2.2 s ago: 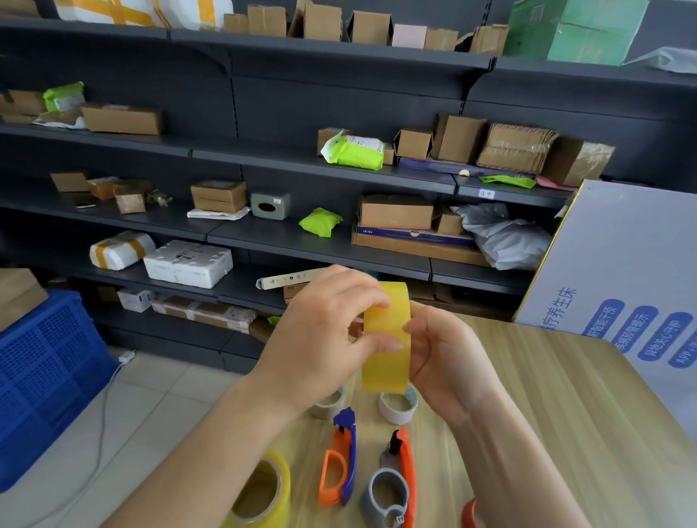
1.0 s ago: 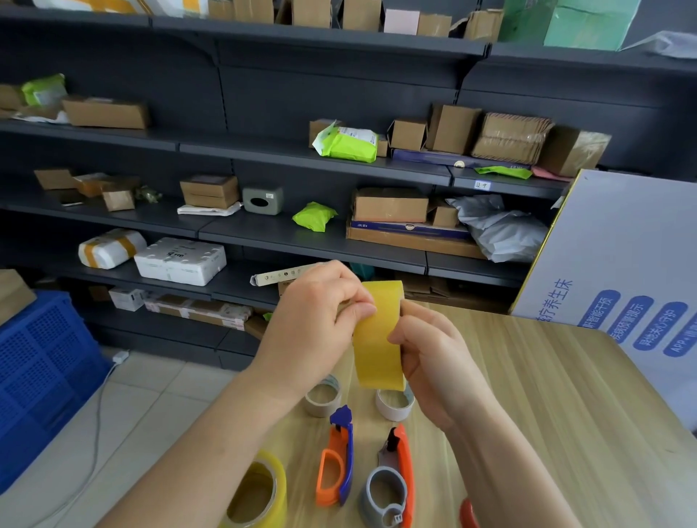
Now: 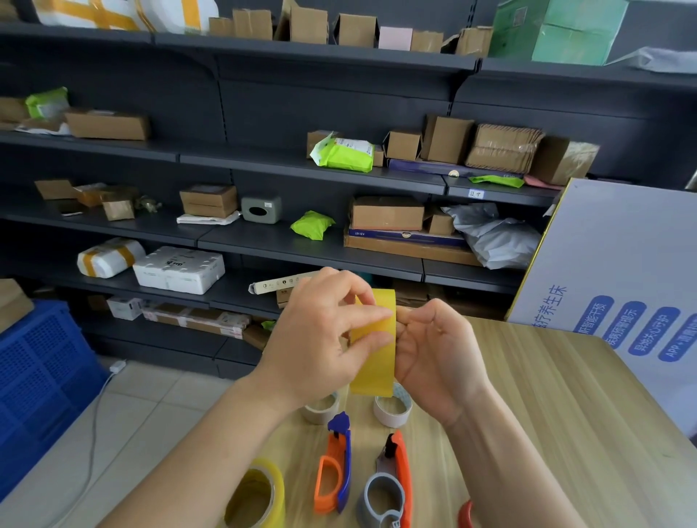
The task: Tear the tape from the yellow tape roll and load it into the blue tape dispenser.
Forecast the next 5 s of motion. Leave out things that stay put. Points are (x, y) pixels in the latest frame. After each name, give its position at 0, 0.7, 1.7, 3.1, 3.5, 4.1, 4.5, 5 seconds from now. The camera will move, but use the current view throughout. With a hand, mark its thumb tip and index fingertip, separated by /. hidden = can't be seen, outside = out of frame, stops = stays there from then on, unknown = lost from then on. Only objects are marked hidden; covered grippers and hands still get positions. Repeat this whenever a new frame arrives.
yellow tape roll: (374, 343) (363, 354) (357, 359) (332, 366) (334, 362) (336, 344) (336, 331) (353, 334)
left hand: (388, 327)/(386, 316) (375, 319)/(372, 326) (364, 319)/(380, 291) (349, 308)/(365, 301) (344, 299)/(362, 298) (336, 270)/(351, 293) (318, 265)/(347, 292) (333, 275)/(346, 271)
right hand: (403, 317)/(349, 311) (380, 326)/(361, 334) (383, 323)/(340, 338) (380, 297)/(365, 305) (371, 305)/(365, 307) (375, 296)/(357, 293) (365, 319)/(359, 285) (376, 286)/(362, 269)

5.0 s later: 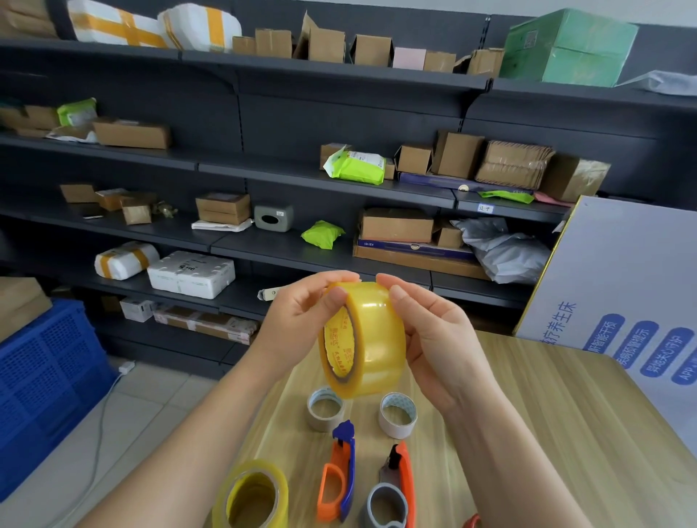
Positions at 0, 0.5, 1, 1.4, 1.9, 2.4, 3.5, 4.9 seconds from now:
yellow tape roll: (363, 340) (358, 335) (362, 334) (359, 334) (357, 331) (355, 327) (367, 322) (373, 351)
left hand: (346, 282)/(358, 279) (337, 276)/(355, 292) (363, 279)/(364, 278) (357, 272)/(362, 283) (362, 271)/(364, 276) (358, 267)/(364, 271) (367, 288)/(369, 277) (359, 295)/(354, 308)
right hand: (387, 295)/(374, 278) (381, 327)/(363, 288) (382, 318)/(360, 321) (382, 333)/(348, 311) (383, 335)/(348, 306) (382, 328)/(350, 297) (354, 323)/(352, 299) (358, 329)/(349, 322)

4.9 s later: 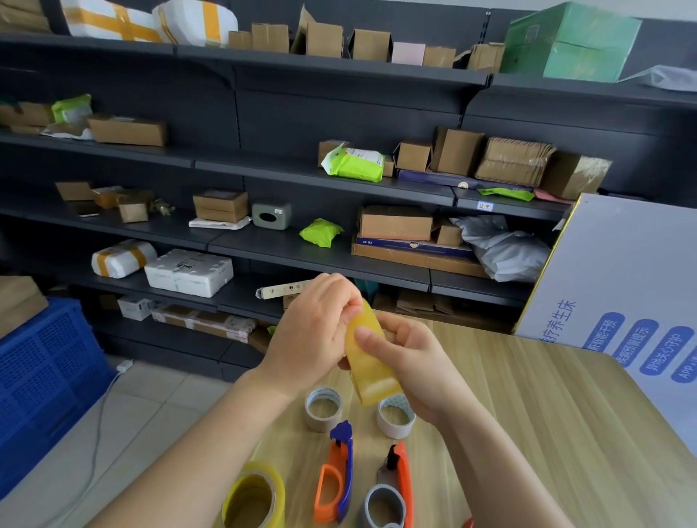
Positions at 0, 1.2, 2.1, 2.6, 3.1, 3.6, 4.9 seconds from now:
yellow tape roll: (370, 354) (368, 449) (322, 460) (317, 461) (316, 483) (314, 481) (327, 501)
blue and orange tape dispenser: (334, 475) (334, 475) (334, 475) (334, 475) (342, 468) (349, 471) (347, 473)
left hand: (355, 297)/(351, 309) (324, 387)/(346, 366) (308, 395)/(311, 405) (315, 431)/(316, 423) (321, 449)/(316, 438) (322, 450)/(315, 435) (337, 468)/(335, 453)
right hand: (355, 331)/(346, 324) (361, 448)/(368, 410) (326, 431)/(334, 416) (341, 414)/(339, 427) (359, 461)/(361, 450) (358, 482)/(357, 480) (369, 479)/(351, 450)

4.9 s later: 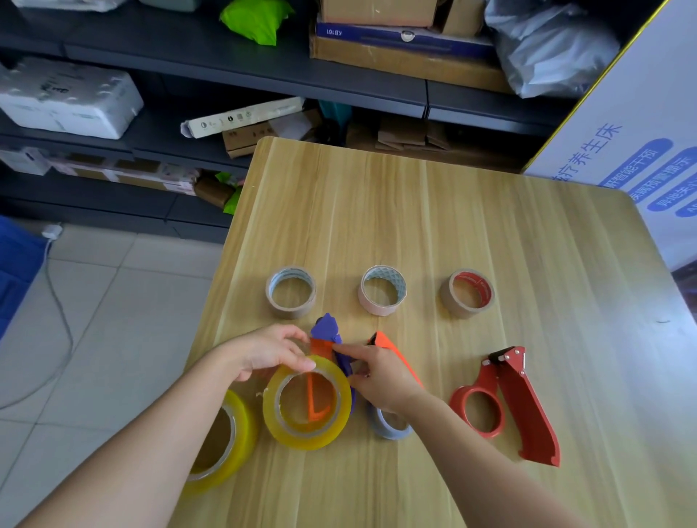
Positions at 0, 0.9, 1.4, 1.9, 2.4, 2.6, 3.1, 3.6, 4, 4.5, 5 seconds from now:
yellow tape roll: (307, 403) (311, 386) (314, 366) (329, 325) (338, 312) (338, 308) (332, 296) (321, 292) (316, 286) (303, 294) (307, 293)
blue and orange tape dispenser: (328, 365) (322, 348) (329, 328) (333, 276) (333, 248) (333, 241) (322, 232) (306, 234) (295, 231) (283, 238) (285, 232)
left hand: (315, 370)/(311, 346) (316, 349)/(301, 335) (306, 330)/(316, 342) (328, 302)/(307, 279) (338, 283)/(329, 280) (337, 274)/(321, 275) (322, 198)/(308, 204) (285, 183)/(271, 194) (280, 169)/(268, 179) (275, 176)/(260, 187) (278, 152)/(263, 165)
right hand: (354, 373)/(331, 343) (318, 392)/(331, 391) (296, 386)/(322, 351) (300, 341)/(323, 321) (311, 348)/(334, 317) (314, 346)/(334, 310) (308, 345)/(331, 312) (283, 316)/(313, 293) (286, 314)/(304, 291) (270, 322)/(285, 294) (286, 344)/(291, 310)

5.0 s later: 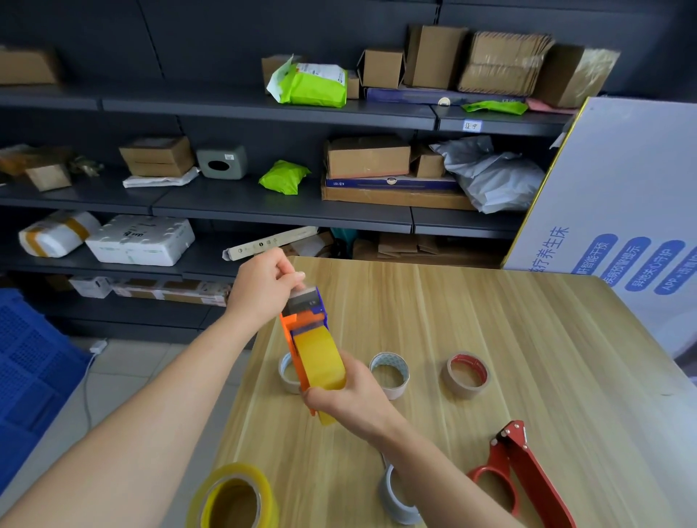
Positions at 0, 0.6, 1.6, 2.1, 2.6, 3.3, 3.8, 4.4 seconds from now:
yellow tape roll: (320, 364) (335, 398) outside outside outside outside outside outside
blue and orange tape dispenser: (305, 324) (317, 344) (298, 428) (289, 498) (323, 502) outside outside outside
left hand: (301, 271)/(291, 280) (295, 270)/(290, 282) (259, 273)/(247, 286) (265, 337)/(252, 340) (324, 488)/(333, 472) outside outside outside
right hand: (306, 399)/(309, 378) (317, 407)/(312, 395) outside/(273, 522) outside outside outside outside outside

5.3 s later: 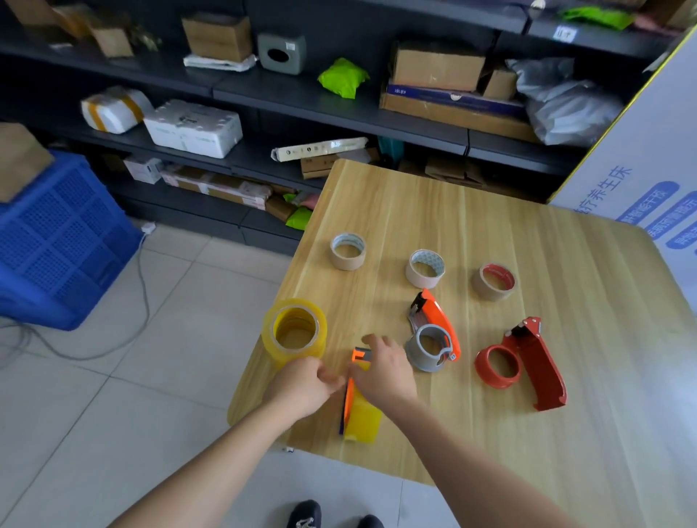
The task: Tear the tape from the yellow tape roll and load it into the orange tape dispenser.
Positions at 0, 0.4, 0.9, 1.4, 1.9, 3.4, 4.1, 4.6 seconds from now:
yellow tape roll: (365, 416) (364, 393) stops
yellow tape roll: (294, 330) (292, 327) (277, 299) (327, 264) (448, 254) (540, 241) (506, 248) (505, 266)
left hand: (343, 372)/(328, 383) (274, 362)/(259, 312) (283, 287)/(276, 271) (356, 294)/(344, 223) (455, 252)/(445, 198) (519, 209)/(515, 210) (462, 201)/(467, 215) (496, 245)/(474, 244)
right hand: (351, 360)/(362, 341) (307, 363)/(292, 340) (295, 284)/(280, 292) (338, 261)/(328, 269) (453, 257)/(423, 254) (581, 179)/(484, 217) (493, 241)/(476, 239) (484, 264)/(484, 275)

